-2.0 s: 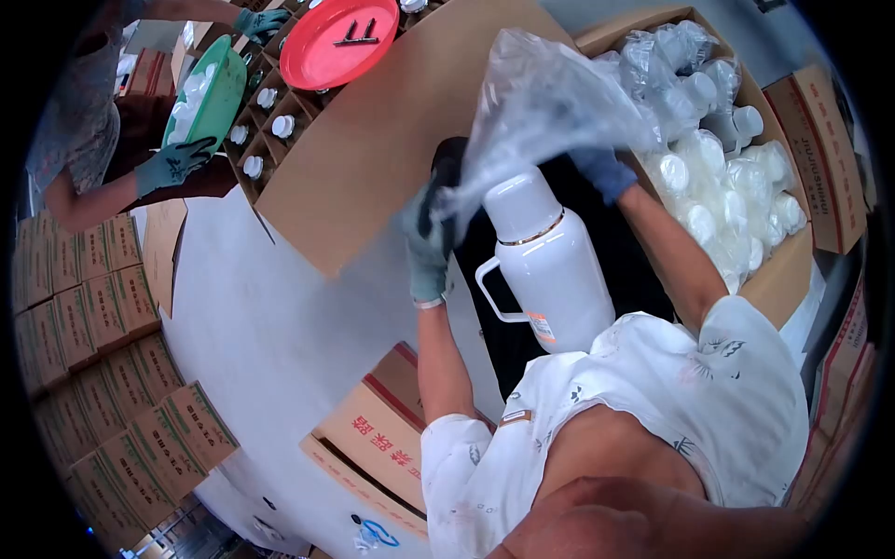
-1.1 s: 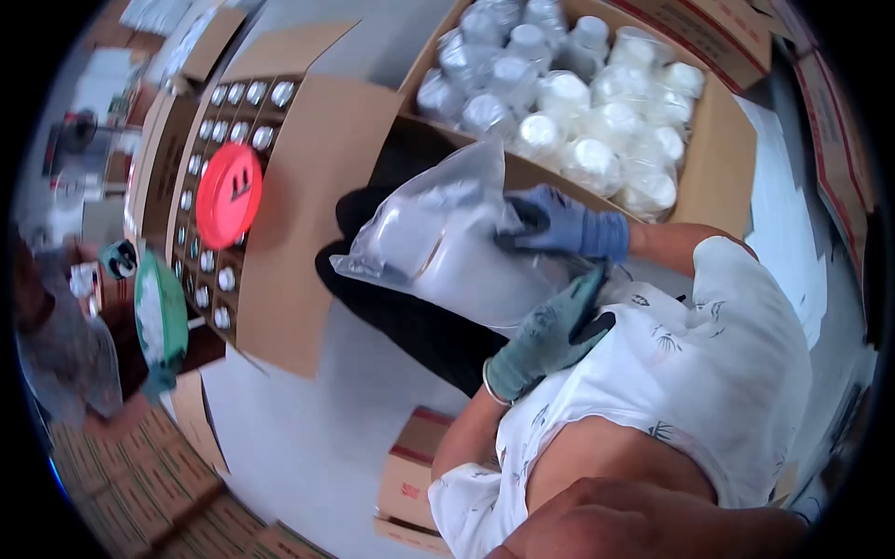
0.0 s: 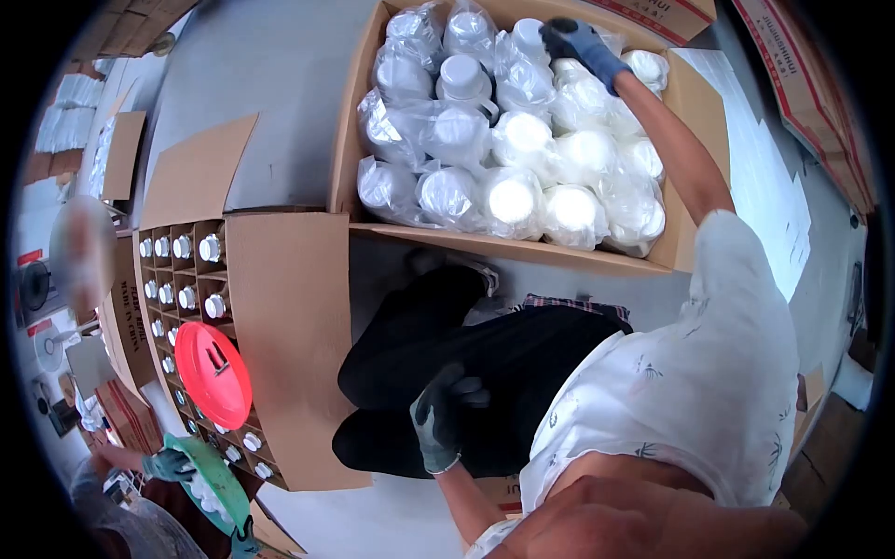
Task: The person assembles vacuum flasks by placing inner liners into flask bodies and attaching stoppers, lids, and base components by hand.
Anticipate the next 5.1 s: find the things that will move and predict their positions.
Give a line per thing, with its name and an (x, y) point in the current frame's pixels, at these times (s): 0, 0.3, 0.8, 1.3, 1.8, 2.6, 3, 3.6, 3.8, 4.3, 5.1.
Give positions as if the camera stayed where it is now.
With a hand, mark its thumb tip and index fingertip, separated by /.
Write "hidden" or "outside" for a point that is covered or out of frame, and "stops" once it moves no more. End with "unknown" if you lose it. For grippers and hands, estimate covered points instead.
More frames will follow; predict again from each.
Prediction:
white flask body with handle: (529, 45) (534, 44) (420, 63) (494, 426) (487, 474) (461, 466) (371, 448) (457, 475) (447, 487) (442, 493) (455, 467)
white cup lid: (530, 34) (532, 33) (339, 9) (427, 469) (425, 496) (409, 199) (417, 201) stops
round white base cap with black plug: hidden hidden hidden hidden hidden hidden hidden (408, 464) (404, 479) (410, 482) (384, 456)
left hand: (442, 391)/(458, 368) (432, 393)/(452, 372) (485, 351)/(387, 332) (436, 476)/(416, 465) (392, 468)/(372, 442) (431, 488)/(390, 474) (402, 508)/(375, 499) (400, 500)/(386, 474) (399, 509)/(382, 488) (396, 511)/(386, 487) (405, 503)/(358, 492)
right hand: (539, 41)/(543, 48) (525, 62)/(525, 72) (490, 77)/(483, 43) (419, 508)/(352, 509) (443, 535)/(392, 538) (394, 237)/(380, 209) (387, 434)/(364, 394) (431, 457)/(407, 451) (417, 465)/(393, 460) (429, 460)/(407, 456) (420, 473)/(372, 467)

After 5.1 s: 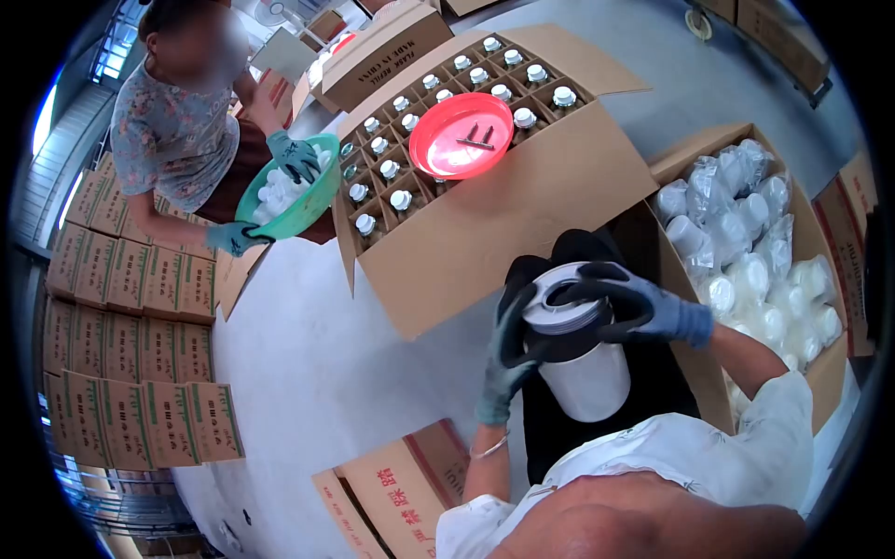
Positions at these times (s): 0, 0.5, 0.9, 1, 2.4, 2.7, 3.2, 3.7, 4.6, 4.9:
white flask body with handle: (583, 366) (581, 363) (581, 363) (581, 363) (568, 324) (576, 323) (594, 352) (593, 374) (533, 364) (543, 331)
round white base cap with black plug: (565, 298) (485, 235) (515, 228) (504, 220) (702, 219) stops
silver glass liner with white stopper: (564, 98) (564, 98) (564, 98) (564, 98) (558, 96) (546, 68) (537, 197) (526, 284) (540, 339) (558, 278)
left hand: (537, 339)/(516, 291) (498, 279)/(489, 254) (536, 254)/(521, 214) (502, 236)/(521, 205) (556, 254)/(562, 233) (548, 240)/(552, 221) (510, 224)/(469, 193) (511, 288)/(479, 234) (542, 366)/(528, 339) (559, 357)/(545, 336)
right hand: (606, 321)/(587, 279) (525, 270)/(494, 231) (532, 240)/(510, 220) (528, 242)/(522, 204) (556, 93)/(552, 77) (540, 49)/(546, 35) (609, 184)/(598, 165) (610, 291)/(595, 262) (579, 405)/(533, 312) (553, 338)/(555, 258)

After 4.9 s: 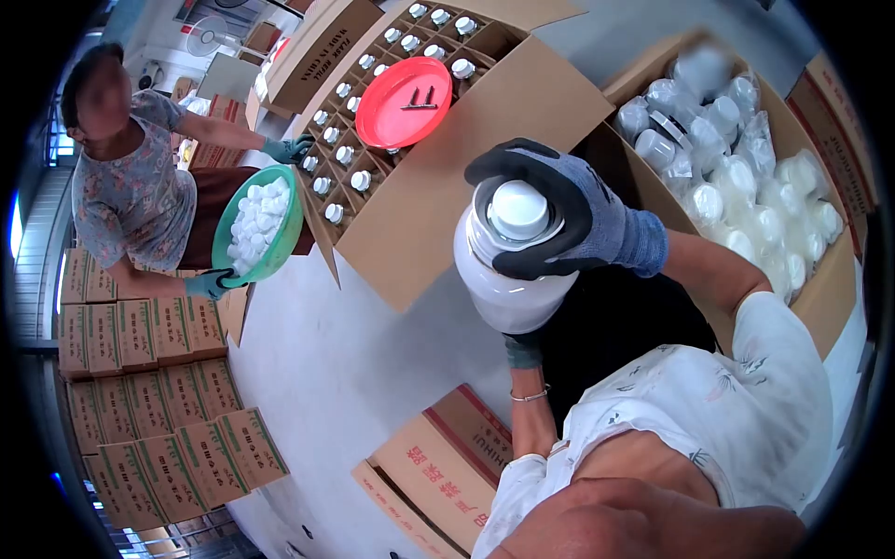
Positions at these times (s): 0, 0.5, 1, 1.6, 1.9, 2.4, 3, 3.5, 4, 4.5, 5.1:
white flask body with handle: (515, 268) (513, 265) (591, 282) (578, 290) stops
round white base cap with black plug: (671, 131) (671, 131) (666, 126) (582, 108) (490, 163) (483, 180) (477, 146) (487, 181) (484, 157) (558, 258) (557, 262)
silver glass liner with white stopper: (517, 211) (605, 227) (570, 256) (562, 269) (562, 269) (562, 269) (562, 269) (562, 269) (562, 269) hidden hidden
left hand: (548, 295)/(528, 276) (482, 305)/(475, 287) (564, 260)/(556, 262) (587, 188)/(560, 127) (455, 177)/(489, 145) (453, 199)/(479, 167) (527, 189)/(485, 146) (426, 201)/(469, 162) (517, 190)/(473, 153) (565, 284)/(554, 241) (557, 291)/(515, 245)
right hand: (507, 267)/(482, 182) (592, 274)/(574, 199) (659, 134)/(662, 111) (618, 76)/(599, 83) (553, 171)/(539, 126) (516, 175)/(500, 148) (494, 162)/(465, 138) (533, 192)/(486, 184) (498, 188)/(470, 145) (546, 220)/(530, 208) (550, 259)/(534, 234)

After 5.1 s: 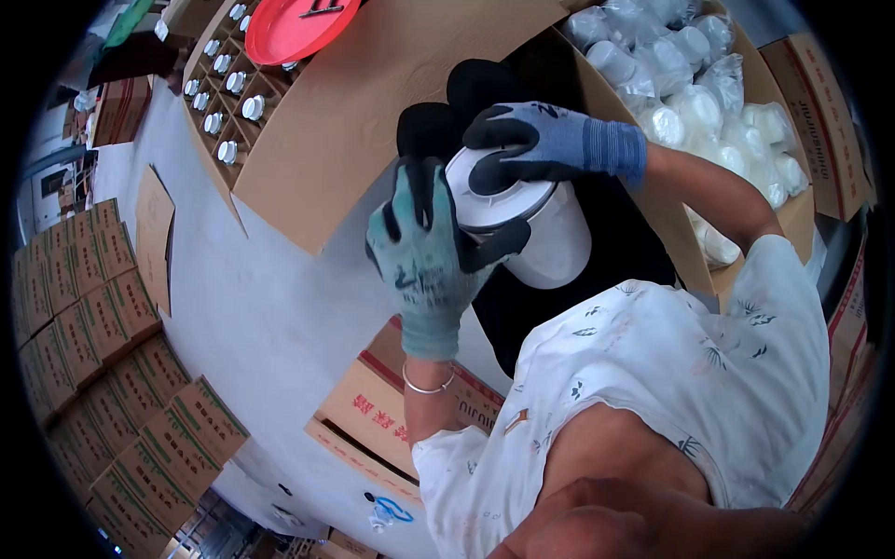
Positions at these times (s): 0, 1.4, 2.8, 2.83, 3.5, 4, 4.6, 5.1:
white flask body with handle: (543, 238) (583, 299) (602, 268) (601, 271) (563, 284) (548, 241) (603, 256) (588, 283)
round white base cap with black plug: (499, 184) hidden (577, 198) (574, 199) (521, 251) (516, 173) (652, 198) (651, 191)
left hand: (508, 228)/(450, 169) (523, 241)/(537, 234) (504, 224)/(493, 183) (497, 222)/(482, 175) (499, 252)/(519, 199) (485, 165)/(468, 134) (537, 243)/(520, 209) (524, 257)/(538, 249)
right hand: (496, 185)/(472, 152) (654, 319)/(591, 257) (591, 186)/(562, 154) (589, 185)/(558, 151) (534, 204)/(511, 179) (543, 154)/(517, 129) (626, 193)/(603, 159) (655, 273)/(579, 198)

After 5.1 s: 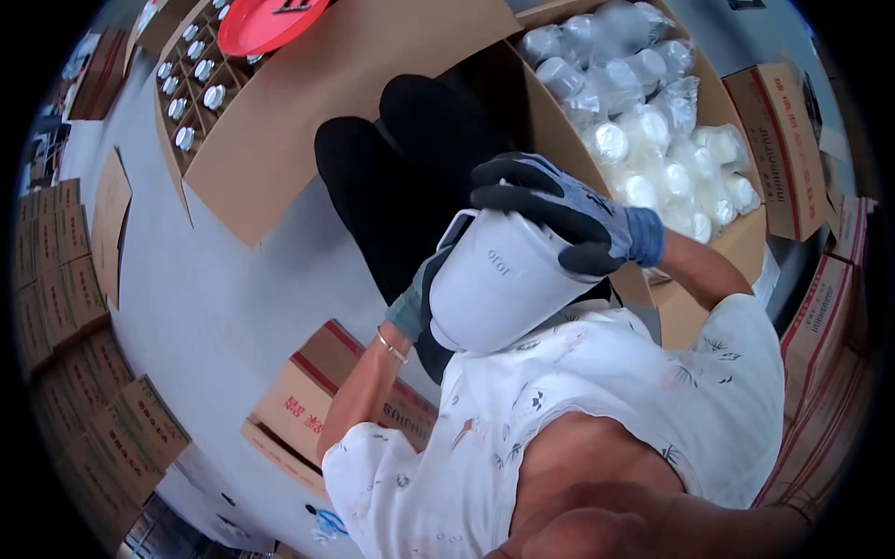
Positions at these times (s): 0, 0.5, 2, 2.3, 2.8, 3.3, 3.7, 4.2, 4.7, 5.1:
white flask body with handle: (506, 279) (510, 217) (431, 127) (318, 180) (328, 192) (335, 204) (357, 224) (308, 151) (361, 222) (314, 198)
round white base cap with black plug: (575, 190) (569, 175) hidden (314, 112) (319, 142) (336, 157) (357, 187) (366, 176) (375, 164) hidden
two-pronged metal key tool: (292, 6) (292, 6) (292, 6) (292, 6) outside (320, 138) (372, 193) (305, 58) outside (297, 1)
left hand: (450, 258)/(465, 252) (434, 212)/(445, 189) (323, 142)/(335, 106) (258, 205)/(271, 186) (260, 199)/(275, 182) (271, 186)/(289, 170) (297, 195)/(312, 187) (250, 207)/(246, 187) (289, 225)/(266, 185) (350, 255)/(330, 232)
right hand: (563, 257)/(488, 186) (562, 173)/(523, 113) (450, 33)/(413, 29) (302, 8)/outside outside (329, 118)/(286, 126) (386, 169)/(324, 174) (367, 91)/(366, 98) outside (557, 36)/(554, 13)

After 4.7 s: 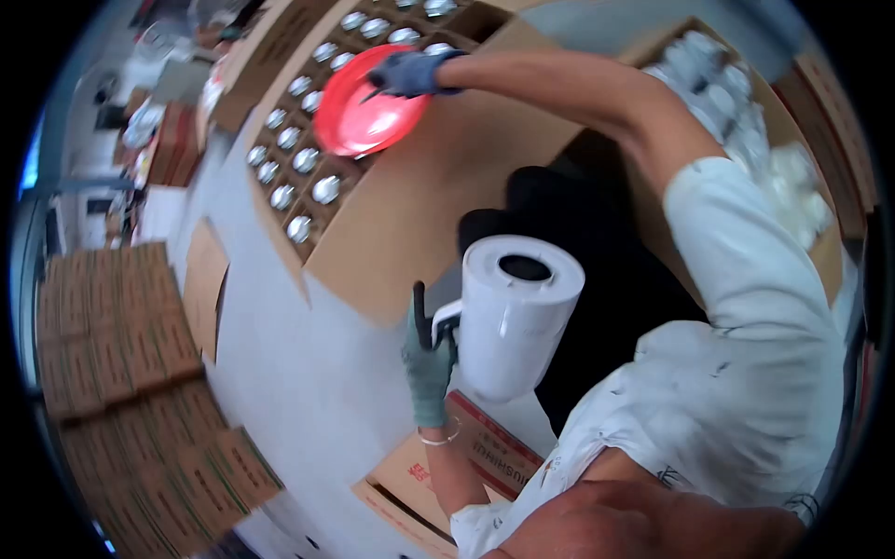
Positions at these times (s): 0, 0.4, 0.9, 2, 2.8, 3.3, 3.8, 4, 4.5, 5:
white flask body with handle: (513, 321) (458, 298) (476, 239) (599, 326) (604, 331) (604, 331) (604, 331) (604, 331) (604, 331) (669, 341)
white cup lid: (653, 141) (653, 141) (651, 138) (572, 254) (574, 262) (574, 262) (574, 262) (574, 262) (574, 262) (678, 289)
two-pronged metal key tool: (375, 91) (394, 91) stops
clear plastic bag: hidden hidden hidden (719, 168) (712, 89) (608, 32) (525, 119) (530, 180) (590, 286) (682, 317)
left hand: (445, 329)/(418, 291) (503, 350)/(480, 329) (528, 295)/(526, 264) (549, 325)/(552, 304) (508, 186)/(495, 151) (581, 150)/(529, 72) (433, 185)/(441, 161) (477, 262)/(485, 243) (554, 393)/(550, 371) (710, 408)/(720, 385)
right hand: (374, 90)/(376, 84) (648, 105)/(638, 79) (655, 154)/(644, 120) (599, 214)/(590, 197) (667, 46)/(655, 17) outside (571, 129)/(561, 110) (585, 176)/(582, 139) (664, 332)/(658, 322) (684, 337)/(682, 287)

